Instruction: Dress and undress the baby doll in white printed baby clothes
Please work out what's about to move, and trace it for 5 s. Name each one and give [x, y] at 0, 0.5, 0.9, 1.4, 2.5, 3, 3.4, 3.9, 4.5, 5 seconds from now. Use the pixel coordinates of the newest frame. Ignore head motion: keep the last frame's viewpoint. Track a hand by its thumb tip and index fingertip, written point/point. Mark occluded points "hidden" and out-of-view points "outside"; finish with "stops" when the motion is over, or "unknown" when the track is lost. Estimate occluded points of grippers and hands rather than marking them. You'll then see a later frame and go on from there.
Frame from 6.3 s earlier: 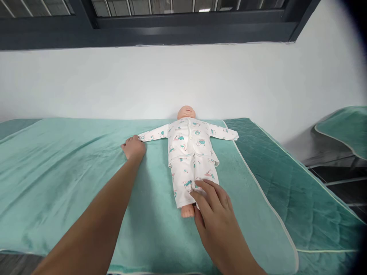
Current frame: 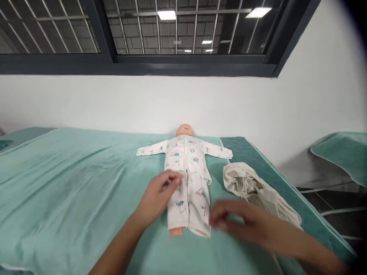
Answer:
left hand: [178, 177]/[183, 183] [184, 138]/[186, 135] [184, 138]/[186, 136] [183, 138]/[186, 135] [184, 140]/[191, 136] [184, 139]/[190, 135] [183, 142]/[187, 137] [181, 150]/[186, 143] [185, 147]/[185, 147] [184, 147]/[186, 148]
right hand: [220, 220]/[217, 220] [190, 139]/[188, 136] [189, 139]/[186, 136] [189, 140]/[185, 138] [190, 141]/[189, 138] [190, 141]/[190, 138] [191, 143]/[189, 139] [191, 151]/[188, 145] stops

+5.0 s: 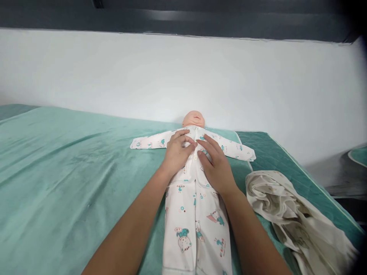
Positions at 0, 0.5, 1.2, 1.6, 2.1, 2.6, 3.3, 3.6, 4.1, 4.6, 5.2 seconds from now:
left hand: [194, 143]/[196, 145] [192, 143]/[193, 145] [193, 142]/[195, 143] [195, 142]/[196, 144] [195, 144]/[196, 145] [196, 146]/[197, 146] [194, 144]/[197, 145] [193, 144]/[196, 144] [194, 142]/[198, 144] [192, 148]/[196, 148] [195, 157]/[197, 160]
right hand: [201, 152]/[196, 141] [200, 153]/[193, 141] [199, 143]/[197, 140] [201, 143]/[198, 141] [204, 143]/[200, 140] [204, 144]/[202, 139] [202, 144]/[199, 143] [200, 143]/[198, 140] [200, 143]/[198, 144] [201, 145]/[202, 142] [199, 159]/[199, 157]

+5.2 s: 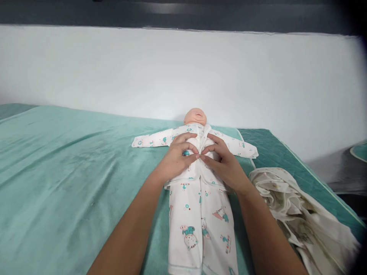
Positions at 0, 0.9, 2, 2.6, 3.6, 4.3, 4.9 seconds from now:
white printed baby shirt: [199, 154] [199, 153] [199, 151] [220, 152] [216, 149] [222, 151] [222, 156]
left hand: [199, 154]/[200, 157] [196, 153]/[200, 156] [203, 155]/[200, 154] [180, 139]/[176, 142] [173, 136]/[176, 129] [165, 137]/[174, 130] [167, 140]/[168, 129]
right hand: [202, 157]/[202, 155] [203, 156]/[201, 155] [221, 144]/[219, 148] [233, 142]/[234, 144] [221, 146]/[216, 139] [227, 140]/[222, 135] [217, 147]/[212, 132]

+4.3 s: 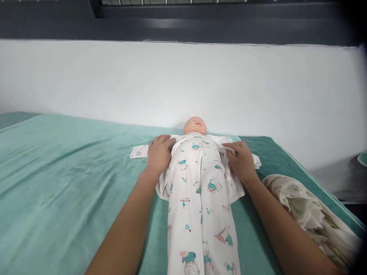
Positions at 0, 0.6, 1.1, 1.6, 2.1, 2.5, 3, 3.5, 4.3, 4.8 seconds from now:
baby doll: [195, 127] [195, 127] [195, 127] [195, 127] [202, 128] [202, 128] [205, 126] [197, 123] [201, 125] [195, 124]
white printed baby shirt: [225, 162] [225, 168] [226, 165] [170, 174] [174, 169] [175, 169] [177, 168] [171, 170] [226, 164] [230, 166]
left hand: [165, 147]/[175, 139] [167, 150]/[168, 138] [166, 150]/[168, 139] [165, 147]/[168, 141] [157, 144]/[160, 136] [156, 144]/[159, 140] [152, 150]/[155, 140] [160, 148]/[161, 142] [208, 142]/[211, 142] unknown
right hand: [230, 151]/[224, 144] [219, 157]/[214, 141] [220, 154]/[218, 141] [172, 146]/[169, 142] [178, 150]/[175, 142] [171, 148]/[169, 143] [174, 143]/[172, 137] [184, 132]/[182, 130] [232, 149]/[227, 142] [234, 148]/[227, 143]

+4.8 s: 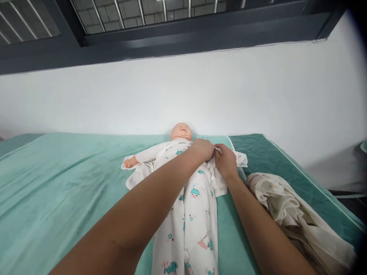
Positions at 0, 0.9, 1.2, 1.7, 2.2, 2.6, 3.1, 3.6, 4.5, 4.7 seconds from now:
baby doll: [175, 132] [171, 131] [161, 131] [178, 134] stops
white printed baby shirt: [217, 170] [214, 170] [210, 168] [137, 178] stops
white printed baby pants: [187, 214] [187, 214] [187, 214] [187, 214] [187, 214] [187, 214] [172, 213] [171, 219] [173, 259] [173, 254]
right hand: [218, 151]/[213, 146] [226, 148]/[223, 147] [226, 148]/[224, 148] [231, 152]/[232, 139] [188, 157]/[189, 146] [185, 161]/[183, 148] [183, 165]/[184, 148] [182, 170]/[186, 163] [194, 206]/[192, 206] [192, 204]/[194, 200]

